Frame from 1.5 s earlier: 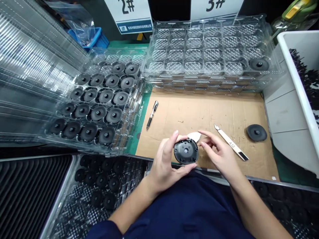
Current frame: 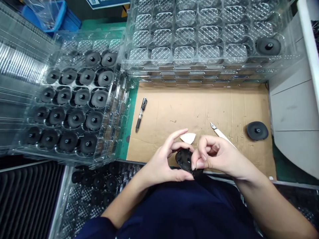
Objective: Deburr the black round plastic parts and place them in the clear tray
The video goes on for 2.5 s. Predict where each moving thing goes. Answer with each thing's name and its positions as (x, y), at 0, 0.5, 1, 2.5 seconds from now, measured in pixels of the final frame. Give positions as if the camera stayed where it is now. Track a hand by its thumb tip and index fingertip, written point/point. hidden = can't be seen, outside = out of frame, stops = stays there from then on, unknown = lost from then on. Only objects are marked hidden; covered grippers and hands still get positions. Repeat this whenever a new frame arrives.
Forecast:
black round plastic part: (188, 162) (186, 149) (188, 145) (190, 159)
left hand: (195, 181)/(186, 131) (192, 170)/(185, 124) (192, 163)/(189, 125) (192, 174)/(193, 136)
right hand: (196, 167)/(205, 160) (196, 155)/(207, 154) (198, 147)/(204, 144) (196, 162)/(202, 157)

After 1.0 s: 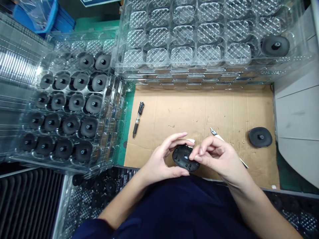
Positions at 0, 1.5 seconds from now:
black round plastic part: (185, 158) (188, 173)
left hand: (190, 179)/(187, 135) (190, 191)/(192, 145)
right hand: (196, 160)/(203, 157) (194, 178)/(201, 171)

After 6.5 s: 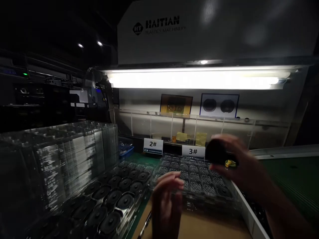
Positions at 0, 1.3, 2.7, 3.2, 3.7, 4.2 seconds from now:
black round plastic part: (216, 152) outside outside outside outside outside
white wedge-shaped sponge: hidden outside outside (174, 238) outside hidden
left hand: (179, 194)/(174, 175) outside outside outside outside outside
right hand: (212, 164)/(216, 139) outside outside outside/(171, 237) outside outside

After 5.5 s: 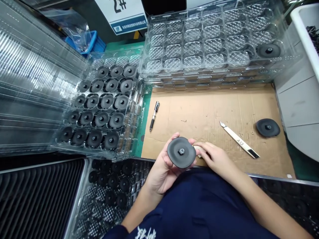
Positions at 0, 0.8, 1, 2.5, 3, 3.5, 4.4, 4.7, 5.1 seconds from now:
black round plastic part: (181, 152) (185, 160) (183, 142) (182, 163) (183, 160) (177, 166) (173, 152) (170, 147) (176, 155)
white wedge-shaped sponge: (198, 150) (179, 152) (168, 153) hidden (211, 136) (200, 139) (170, 149) (200, 137) (198, 145)
left hand: (170, 159)/(178, 136) (174, 147)/(182, 141) (180, 150)/(183, 140) (169, 162)/(186, 143) (166, 166)/(185, 140) (171, 154)/(177, 140) (167, 159)/(170, 135) (161, 155)/(169, 132) (160, 169)/(174, 134)
right hand: (202, 149)/(194, 144) (188, 153)/(172, 153) (184, 154)/(169, 151) (189, 153)/(176, 151) (212, 140)/(205, 134) (186, 153)/(171, 152) (191, 156)/(175, 149) (201, 139)/(194, 135) (198, 145)/(192, 140)

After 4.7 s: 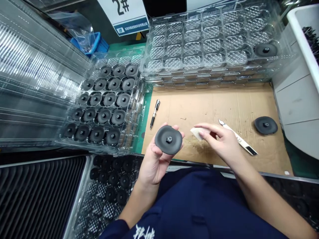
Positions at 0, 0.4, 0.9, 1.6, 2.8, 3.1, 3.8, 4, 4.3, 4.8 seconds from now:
black round plastic part: (168, 140) (173, 147) (176, 157) (177, 139) (177, 137) (174, 132) (179, 121) (175, 120) (169, 120) (169, 120)
white wedge-shaped sponge: (198, 133) (196, 141) (197, 146) (201, 135) (199, 126) (198, 124) (174, 109) (174, 109) (193, 118) (186, 127)
left hand: (159, 147)/(167, 127) (157, 158)/(172, 128) (167, 173)/(175, 134) (169, 140)/(173, 126) (183, 142)/(184, 135) (168, 130)/(178, 121) (172, 119)/(180, 113) (170, 118)/(176, 111) (160, 120)/(171, 112) (168, 130)/(164, 106)
right hand: (198, 135)/(192, 131) (196, 141)/(191, 137) (196, 145)/(189, 141) (201, 136)/(196, 128) (180, 141)/(166, 140) (198, 123)/(191, 118) (190, 112)/(180, 106) (186, 110)/(175, 104) (192, 116)/(187, 115) (193, 126)/(186, 123)

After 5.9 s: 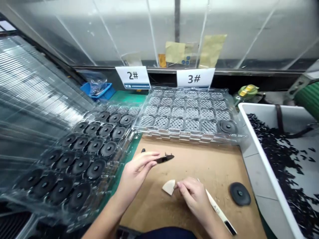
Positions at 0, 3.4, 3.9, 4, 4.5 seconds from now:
black round plastic part: (164, 159) (207, 129) stops
right hand: (180, 184)/(176, 193) (246, 215)/(254, 212) unknown

